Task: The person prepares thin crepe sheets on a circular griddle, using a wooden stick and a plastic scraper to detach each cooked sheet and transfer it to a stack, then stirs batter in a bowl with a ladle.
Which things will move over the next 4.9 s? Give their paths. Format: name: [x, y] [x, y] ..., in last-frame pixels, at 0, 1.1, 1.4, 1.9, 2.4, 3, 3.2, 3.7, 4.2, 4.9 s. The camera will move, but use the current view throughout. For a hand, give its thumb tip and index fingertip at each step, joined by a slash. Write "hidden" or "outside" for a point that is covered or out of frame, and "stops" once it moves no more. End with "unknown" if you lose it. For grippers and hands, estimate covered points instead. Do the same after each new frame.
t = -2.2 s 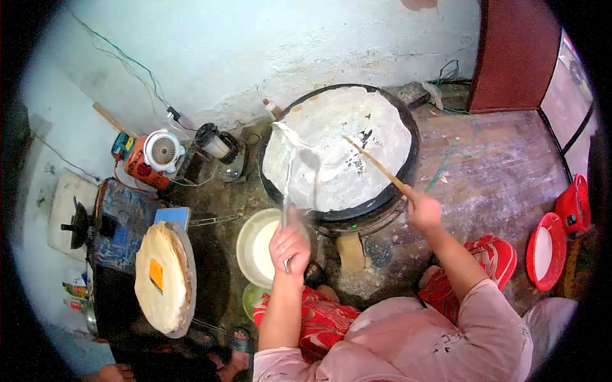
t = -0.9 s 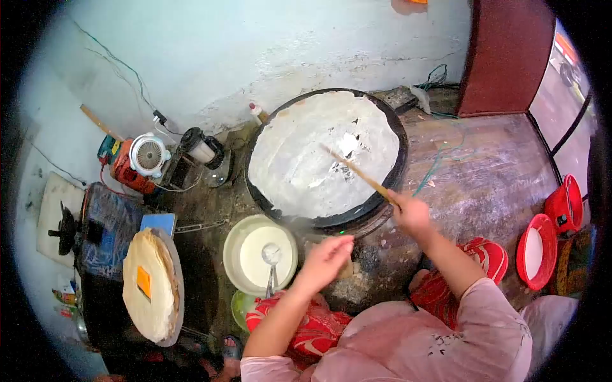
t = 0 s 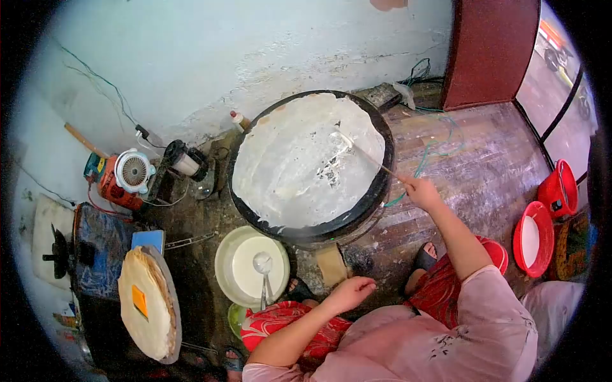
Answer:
long wooden spreading stick: [375, 162] [363, 193] [389, 200] [340, 221] [280, 238] [329, 212] [366, 178] [345, 158] [348, 161] [319, 172]
left hand: [373, 286]/[373, 282] [378, 297]/[377, 292] [375, 299]/[376, 295] [374, 299]/[374, 297] [355, 294]/[359, 287] [354, 297]/[357, 289] [360, 297]/[361, 290] [365, 294]/[366, 288] stops
right hand: [408, 187]/[404, 179] [403, 232]/[401, 225] [411, 231]/[408, 225] [379, 251]/[381, 245] [326, 266]/[320, 274] [355, 237]/[356, 224] [379, 198]/[378, 186] [368, 182]/[365, 172] [375, 184]/[372, 168] [353, 194]/[347, 184]

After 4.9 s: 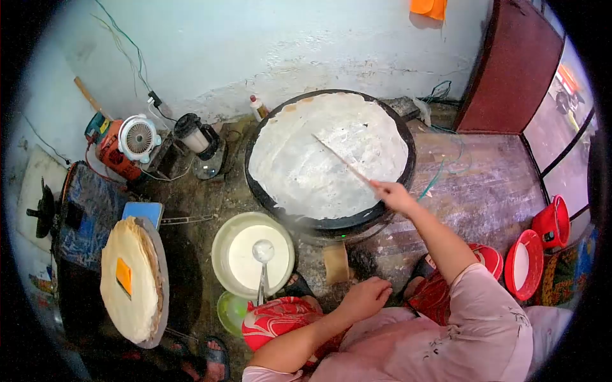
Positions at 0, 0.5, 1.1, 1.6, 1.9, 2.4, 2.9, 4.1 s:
long wooden spreading stick: [348, 166] [383, 187] [379, 185] [396, 184] [363, 213] [316, 184] [268, 243] [267, 245]
left hand: [389, 291]/[388, 285] [390, 292]/[389, 287] [390, 295]/[388, 290] [393, 298]/[392, 293] [392, 299]/[391, 293] [390, 298]/[387, 294] [361, 272]/[361, 263] [127, 276]/[129, 280]
right hand: [379, 192]/[373, 182] [399, 219]/[399, 198] [401, 220]/[395, 207] [410, 231]/[406, 220] [395, 253]/[388, 236] [350, 212]/[342, 199] [308, 260]/[296, 248] [364, 286]/[363, 283]

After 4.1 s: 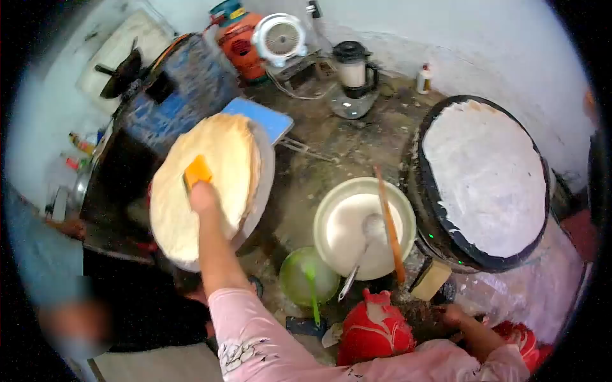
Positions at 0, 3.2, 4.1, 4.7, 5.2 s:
orange plastic scraper: [197, 175] hidden [557, 226] [536, 261] [512, 290]

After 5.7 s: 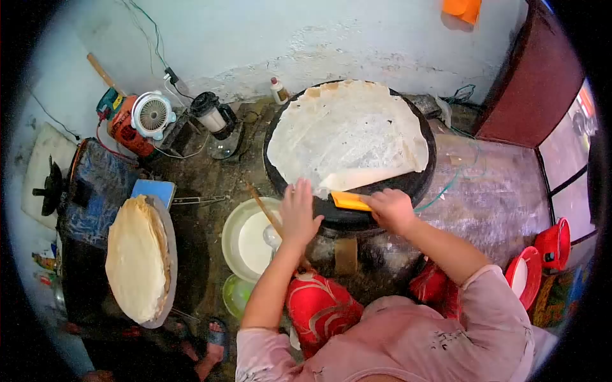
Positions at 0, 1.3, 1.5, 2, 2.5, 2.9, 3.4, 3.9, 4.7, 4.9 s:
orange plastic scraper: [354, 202] [390, 195] [372, 203] [306, 181] [329, 138] [352, 122] [466, 165] [409, 197] [236, 110] [138, 126]
large thin crepe sheet: [347, 138] [348, 141] [349, 126] [347, 112] [354, 100] [349, 77] [343, 150] [326, 161] [224, 163] [97, 164]
left hand: [318, 214]/[309, 185] [354, 195]/[356, 173] [345, 154]/[343, 155] [321, 101]/[315, 102] [335, 73]/[332, 73] [328, 52]/[332, 50] [322, 226]/[321, 201] [266, 178]/[264, 178] [145, 191]/[144, 197] [59, 227]/[58, 225]
right hand: [375, 210]/[364, 199] [409, 204]/[402, 193] [388, 209]/[380, 202] [318, 177]/[317, 176] [334, 144]/[334, 142] [364, 124]/[363, 123] [474, 168]/[474, 163] [414, 165]/[412, 161] [193, 84]/[193, 78] [87, 116]/[82, 110]

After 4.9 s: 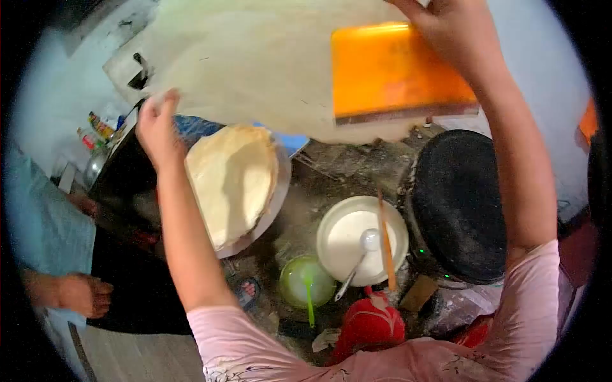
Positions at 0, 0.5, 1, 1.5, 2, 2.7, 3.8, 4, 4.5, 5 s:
long wooden spreading stick: [386, 241] [386, 241] [386, 241] [386, 241] [386, 241] [458, 190] [445, 217] [428, 241] [415, 253] [391, 249]
orange plastic scraper: [402, 73] [389, 269] [369, 224] [219, 199] [201, 176] stops
large thin crepe sheet: [282, 67] [222, 186] [222, 180] stops
round tray with stack of crepes: [234, 189] [234, 189] [234, 189] [234, 189] [234, 189] [234, 189] [234, 189] [227, 191] [243, 217] [230, 183]
left hand: [178, 97]/[176, 95] [206, 256]/[196, 240] [352, 263]/[350, 255] [219, 215]/[215, 222] [213, 221]/[193, 222] [327, 315]/[327, 309] [286, 215]/[289, 212] [270, 203]/[272, 197] [276, 273]/[272, 267] [223, 243]/[222, 241]
right hand: [404, 15]/[395, 3] [385, 231]/[385, 210] [386, 237]/[376, 233] [395, 281]/[393, 279] [401, 288]/[404, 284] [475, 241]/[479, 228] [466, 280]/[464, 279] [455, 296]/[454, 294] [446, 302]/[443, 300] [436, 299]/[433, 299]

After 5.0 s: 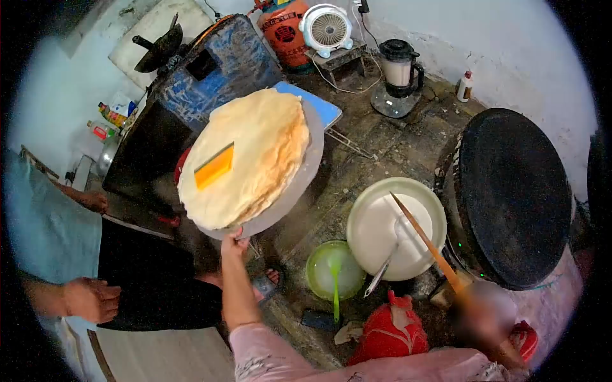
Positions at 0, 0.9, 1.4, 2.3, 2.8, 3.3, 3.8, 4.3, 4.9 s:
metal ladle: [391, 253] [391, 253] [391, 253] [391, 253] [393, 251] [380, 253] [384, 225] [395, 250] [394, 232]
long wooden spreading stick: [431, 248] [370, 286] [359, 282] [368, 276] [438, 275] [487, 270] [494, 264] [497, 268] [492, 270]
left hand: [242, 231]/[242, 228] [340, 296]/[337, 297] [340, 301]/[340, 305] [334, 316]/[333, 314] [371, 281]/[366, 277] [382, 267]/[383, 271] [386, 253]/[380, 254] [385, 269]/[381, 266] [384, 255]/[378, 256]
right hand: [471, 308]/[468, 307] [405, 286]/[404, 282] [398, 283]/[393, 278] [402, 278]/[393, 272] [479, 305]/[474, 294] [502, 316]/[503, 303] [507, 322]/[508, 308] stops

